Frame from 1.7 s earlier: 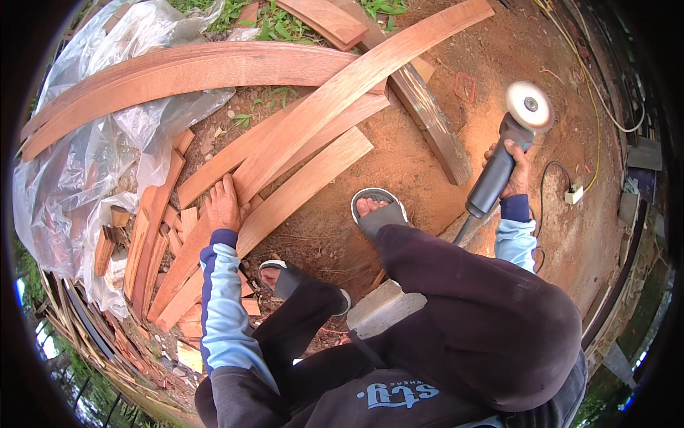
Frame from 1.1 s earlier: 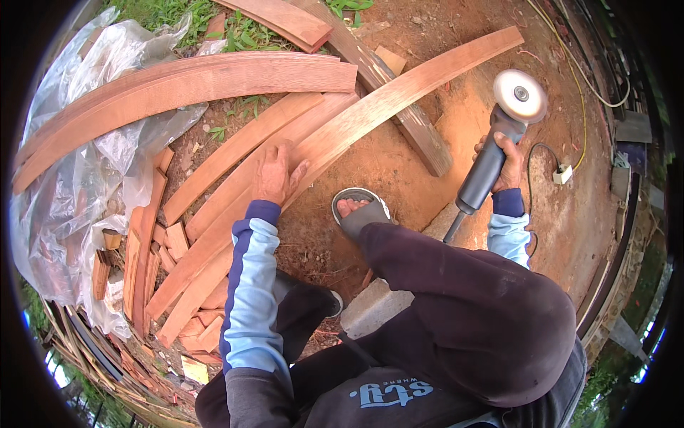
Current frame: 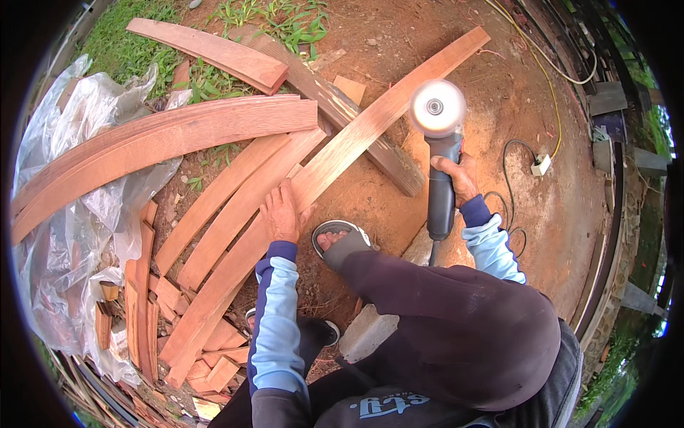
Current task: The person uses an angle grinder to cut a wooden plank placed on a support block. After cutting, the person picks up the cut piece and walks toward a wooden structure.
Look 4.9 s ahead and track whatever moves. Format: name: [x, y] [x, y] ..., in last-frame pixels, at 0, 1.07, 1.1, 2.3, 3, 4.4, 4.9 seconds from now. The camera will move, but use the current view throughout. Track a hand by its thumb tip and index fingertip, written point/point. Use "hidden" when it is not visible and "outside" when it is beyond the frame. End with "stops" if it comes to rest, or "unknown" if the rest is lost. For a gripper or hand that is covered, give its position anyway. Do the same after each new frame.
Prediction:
angle grinder: [442, 155] [432, 136] [432, 136] [428, 138] stops
long reddish wooden plank: [286, 212] [268, 228] stops
right hand: [436, 159]/[438, 154] [436, 159]/[446, 140] [436, 159]/[446, 141] [435, 158]/[444, 139] stops

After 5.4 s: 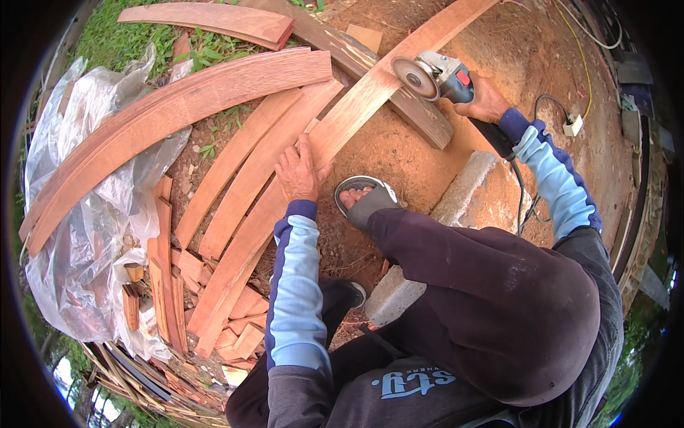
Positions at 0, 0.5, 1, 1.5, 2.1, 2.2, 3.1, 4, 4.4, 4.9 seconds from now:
long reddish wooden plank: [287, 187] [287, 188] [286, 187] [286, 186] [285, 186] [285, 187] [283, 198] [281, 202] [273, 210] [272, 208]
right hand: [457, 106]/[468, 86] [458, 107]/[466, 86] [456, 106]/[465, 85] [456, 106]/[465, 85] [455, 105]/[464, 84] [455, 105]/[464, 84] [453, 103]/[462, 83] [456, 98]/[462, 78] stops

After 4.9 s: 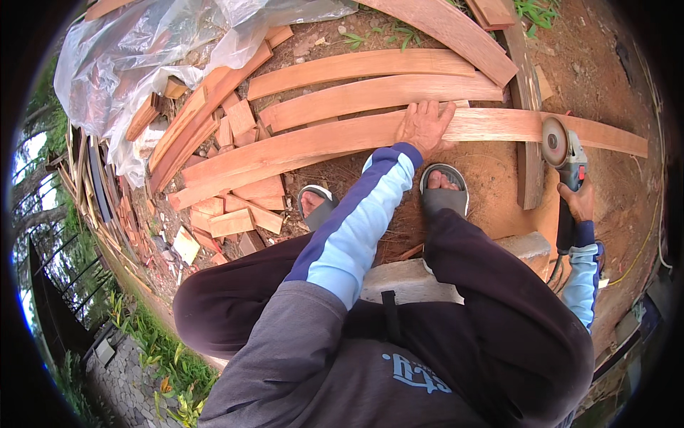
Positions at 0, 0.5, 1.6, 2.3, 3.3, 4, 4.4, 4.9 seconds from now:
angle grinder: [571, 167] [568, 164] [567, 161] [568, 159] [568, 157] [569, 155] stops
long reddish wooden plank: [363, 133] [382, 133] stops
right hand: [560, 184]/[571, 174] [560, 184]/[573, 177] [559, 181]/[572, 173] [560, 179]/[573, 172] [560, 177]/[573, 171] [561, 174]/[572, 166] stops

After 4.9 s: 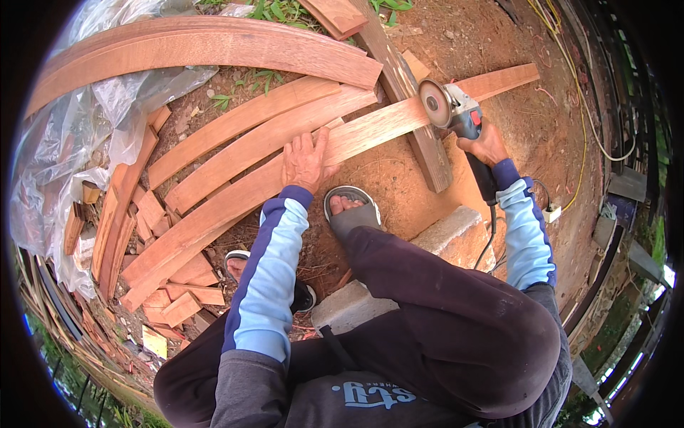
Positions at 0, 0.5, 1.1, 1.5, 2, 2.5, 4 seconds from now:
angle grinder: [464, 118] [467, 122] [486, 137] [498, 163] [476, 163] [469, 168] [463, 170]
long reddish wooden plank: [267, 182] [267, 182] [266, 182] [279, 169] stops
left hand: [334, 166]/[324, 128] [335, 166]/[326, 128] [330, 167]/[321, 129] [337, 166]/[319, 129] [457, 227]/[451, 211] [443, 236]/[444, 215] [436, 240]/[428, 204]
right hand: [463, 140]/[473, 128] [465, 144]/[476, 131] [476, 154]/[487, 145] [487, 166]/[492, 163] [472, 166]/[463, 161] [492, 178]/[460, 162] [445, 182]/[441, 183]

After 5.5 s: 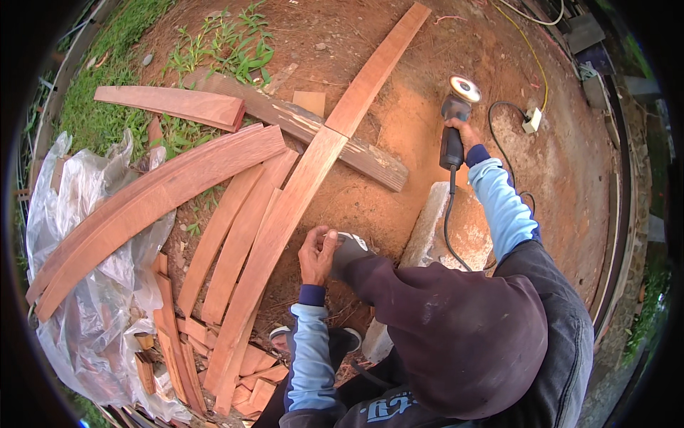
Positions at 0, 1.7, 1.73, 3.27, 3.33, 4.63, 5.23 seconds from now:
long reddish wooden plank: [267, 248] [263, 262] [263, 262] [261, 263] [262, 264] [240, 292] [240, 292]
short reddish wooden plank piece: [376, 68] [376, 68] [376, 68] [421, 74] [421, 73] hidden outside
left hand: [331, 232]/[329, 228] [294, 236]/[266, 219] [294, 236]/[267, 219] [294, 236]/[267, 219] [294, 236]/[267, 219] [92, 390]/[90, 369] outside/[122, 425]
right hand: [447, 121]/[448, 125] [349, 148]/[353, 143] [349, 150]/[353, 146] [418, 120]/[408, 125] [418, 121]/[409, 127] [224, 274]/[214, 217] [207, 385]/[111, 365]

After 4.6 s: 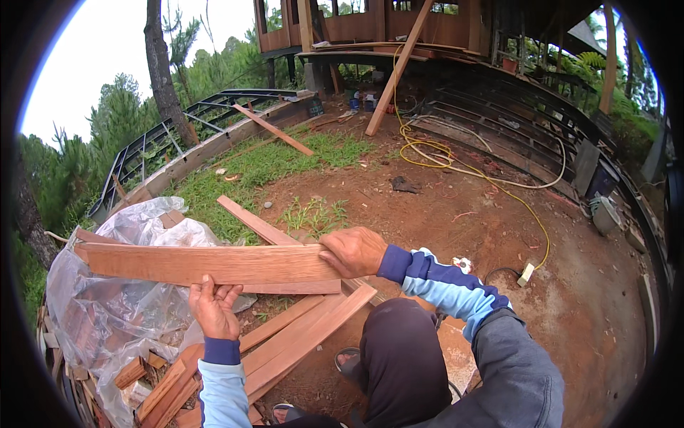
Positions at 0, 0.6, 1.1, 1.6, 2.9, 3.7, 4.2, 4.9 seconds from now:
long reddish wooden plank: [299, 345] [299, 345] [299, 345] [299, 345] [245, 379] [263, 364] [231, 324] [306, 259]
short reddish wooden plank piece: [208, 264] [165, 313] [179, 388] [166, 395] [178, 367] stops
medium reddish wooden plank: hidden hidden hidden hidden [266, 392] [277, 386] [240, 346] [307, 263]
left hand: [204, 274]/[208, 273] [146, 317]/[148, 317] [170, 387]/[171, 388] [194, 398]/[191, 398] [243, 425]/[226, 404] [240, 424]/[230, 405] [212, 350]/[216, 323] [246, 323]/[254, 302]
right hand: [321, 257]/[325, 247] [272, 309]/[247, 270] [298, 263]/[285, 242] [306, 280]/[302, 267] [327, 343]/[305, 331] [327, 343]/[310, 333] [378, 352]/[361, 328] [381, 317]/[388, 297]

